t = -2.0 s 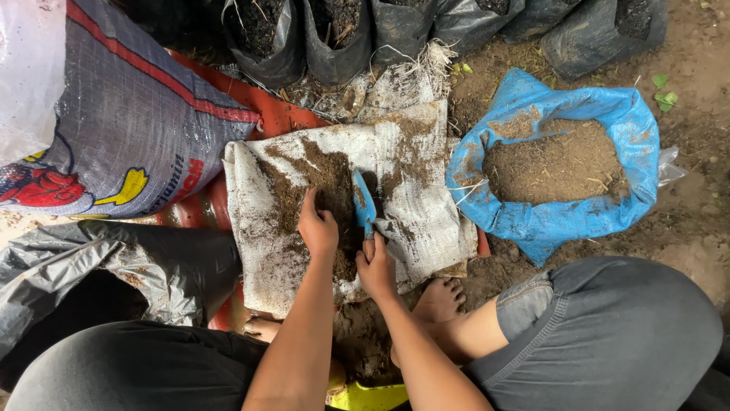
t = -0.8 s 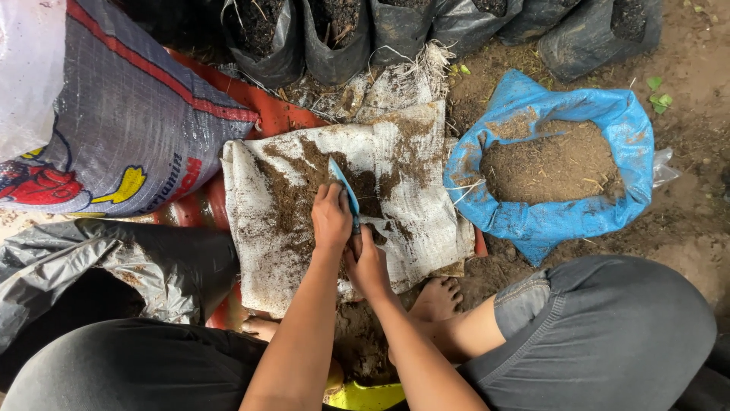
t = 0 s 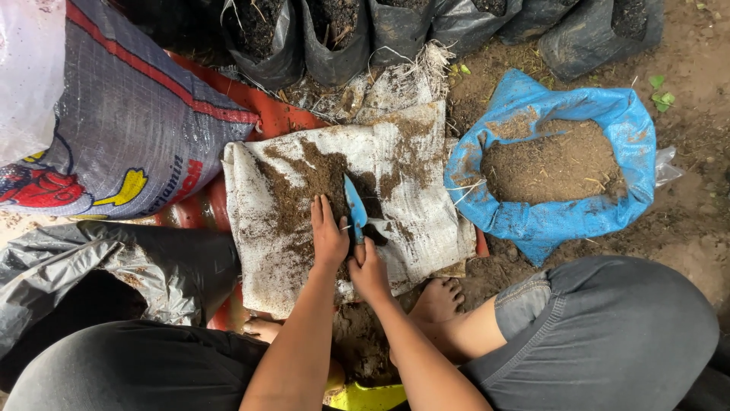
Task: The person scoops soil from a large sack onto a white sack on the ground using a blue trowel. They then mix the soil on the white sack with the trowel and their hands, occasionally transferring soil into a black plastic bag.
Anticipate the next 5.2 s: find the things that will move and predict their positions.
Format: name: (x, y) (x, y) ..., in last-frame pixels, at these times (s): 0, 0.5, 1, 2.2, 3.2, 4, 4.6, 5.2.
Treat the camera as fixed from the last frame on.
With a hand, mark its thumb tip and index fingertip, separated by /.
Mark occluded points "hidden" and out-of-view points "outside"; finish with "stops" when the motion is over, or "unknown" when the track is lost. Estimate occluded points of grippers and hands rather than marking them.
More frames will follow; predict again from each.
blue hand trowel: (356, 210) (357, 201) (358, 185) (358, 211) (361, 211) (343, 221) (373, 190) (358, 211)
left hand: (342, 218)/(322, 194) (341, 206)/(336, 193) (315, 190)/(312, 181) (340, 214)/(327, 200) (343, 212)/(326, 190) (312, 190)/(309, 186) (313, 205)/(304, 204) (336, 212)/(314, 185)
right hand: (350, 261)/(360, 239) (352, 253)/(357, 231) (357, 231)/(366, 209) (352, 266)/(355, 243) (356, 261)/(361, 242) (351, 274)/(342, 258) (370, 238)/(378, 225) (368, 254)/(369, 239)

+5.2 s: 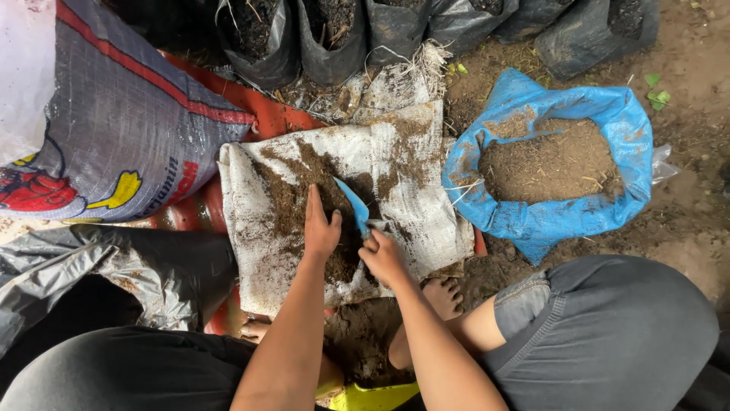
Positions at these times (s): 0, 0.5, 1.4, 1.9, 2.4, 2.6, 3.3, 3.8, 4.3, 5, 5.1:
blue hand trowel: (357, 210) (353, 214) (361, 207) (354, 211) (351, 209) (354, 209) (371, 201) (359, 205) (361, 204) (358, 210) (359, 210)
left hand: (335, 211)/(313, 184) (337, 208)/(332, 194) (325, 192)/(329, 216) (334, 193)/(330, 191) (335, 194)/(331, 202) (333, 196)/(332, 206) (355, 201)/(338, 205) (354, 208)/(344, 210) (337, 201)/(336, 219) (346, 217)/(324, 195) (349, 216)/(334, 193)
right hand: (367, 253)/(368, 238) (358, 261)/(354, 258) (362, 257)/(358, 241) (360, 260)/(355, 246) (359, 259)/(354, 244) (358, 259)/(355, 245) (367, 250)/(368, 234) (361, 254)/(357, 238) (363, 254)/(368, 235) (359, 255)/(369, 240) (362, 255)/(360, 245)

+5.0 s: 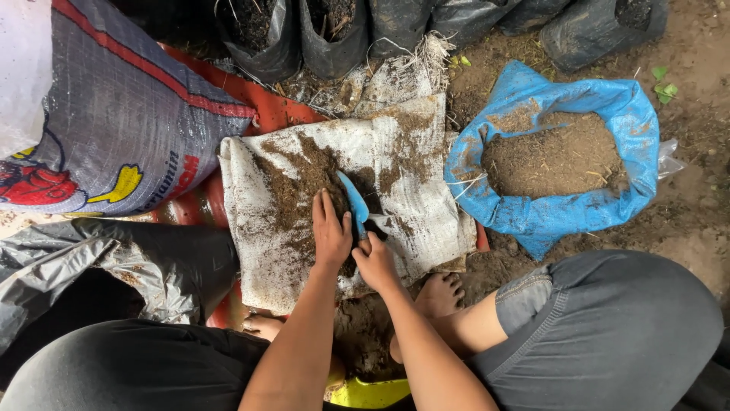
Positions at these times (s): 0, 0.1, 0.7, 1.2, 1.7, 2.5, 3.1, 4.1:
blue hand trowel: (357, 205) (358, 205) (360, 203) (365, 199) (370, 224) (367, 245) (366, 204) (363, 205)
left hand: (345, 212)/(323, 190) (349, 211)/(333, 188) (343, 205)/(343, 185) (345, 202)/(328, 185) (326, 230)/(315, 215) (348, 243)/(331, 230) (327, 204)/(319, 205) (310, 205)/(311, 215)
right hand: (358, 251)/(368, 235) (362, 251)/(359, 240) (357, 248)/(350, 241) (357, 247)/(354, 240) (367, 271)/(370, 266) (351, 290)/(356, 296) (372, 251)/(381, 230) (366, 246)/(367, 245)

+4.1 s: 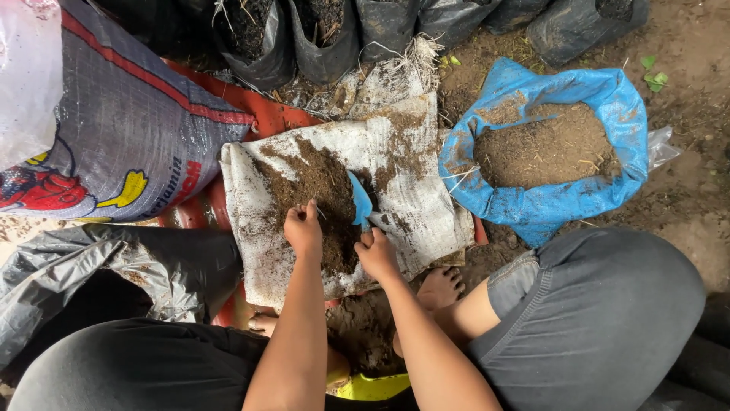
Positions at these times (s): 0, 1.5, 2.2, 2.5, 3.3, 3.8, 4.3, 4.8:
blue hand trowel: (360, 203) (358, 208) (356, 208) (355, 207) (356, 208) (356, 206) (345, 204) (352, 203)
left hand: (308, 205)/(310, 215) (305, 205)/(303, 214) (325, 194)/(316, 194) (335, 199)/(319, 188) (339, 186)/(306, 157) (336, 204)/(316, 187) (326, 204)/(311, 193) (322, 206)/(298, 195)
right hand: (364, 244)/(365, 243) (360, 251)/(372, 236) (359, 250)/(371, 229) (359, 250)/(371, 231) (361, 250)/(371, 233) (359, 250)/(358, 248) (357, 250)/(360, 247) (363, 247)/(371, 231)

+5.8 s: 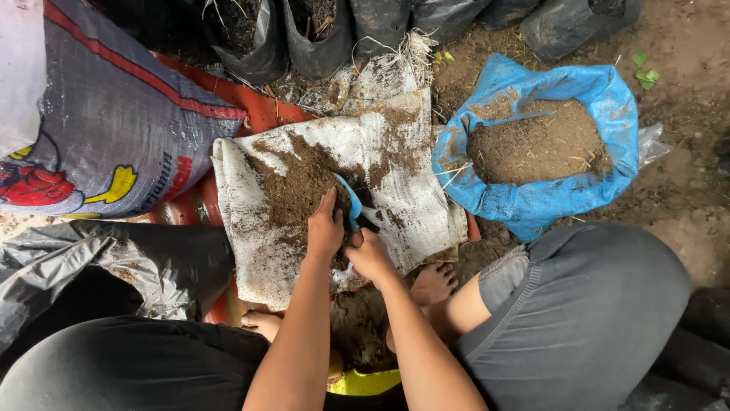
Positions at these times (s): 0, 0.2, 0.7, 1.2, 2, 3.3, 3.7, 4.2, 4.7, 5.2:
blue hand trowel: (352, 203) (350, 202) (346, 200) (344, 197) (346, 206) (349, 200) (348, 193) (350, 201) (347, 202) (338, 195)
left hand: (336, 209)/(331, 187) (335, 204)/(325, 186) (330, 201)/(318, 184) (326, 205)/(315, 193) (335, 211)/(324, 191) (342, 198)/(336, 177) (343, 201)/(345, 189) (305, 205)/(300, 193) (333, 211)/(317, 190) (325, 201)/(320, 186)
right hand: (353, 249)/(353, 249) (353, 249)/(362, 233) (356, 244)/(365, 222) (356, 247)/(361, 232) (346, 254)/(350, 250) (339, 239)/(342, 238) (345, 240)/(350, 239) (354, 247)/(362, 234) (341, 252)/(344, 250) (340, 250)/(344, 245)

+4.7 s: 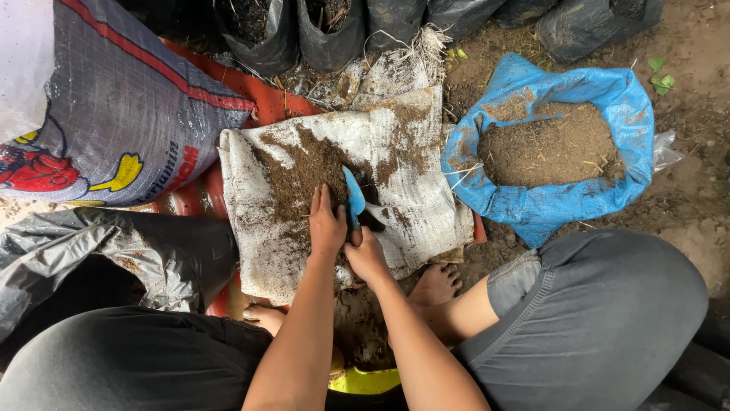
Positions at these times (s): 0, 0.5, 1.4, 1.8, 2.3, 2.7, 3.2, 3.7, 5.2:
blue hand trowel: (354, 198) (346, 191) (356, 200) (353, 196) (357, 170) (345, 178) (352, 181) (354, 174) (352, 191)
left hand: (339, 207)/(323, 184) (331, 196)/(326, 180) (323, 212)/(296, 192) (343, 206)/(336, 186) (312, 178)/(306, 174) (328, 179)/(315, 156) (352, 187)/(345, 175) (337, 187)/(337, 166) (338, 195)/(336, 180)
right hand: (346, 248)/(349, 246) (345, 246)/(349, 241) (357, 248)/(360, 245) (346, 249)/(349, 244) (358, 217)/(362, 210) (354, 220)/(355, 216) (346, 230)/(348, 232) (354, 226)/(356, 227) (346, 242)/(348, 240)

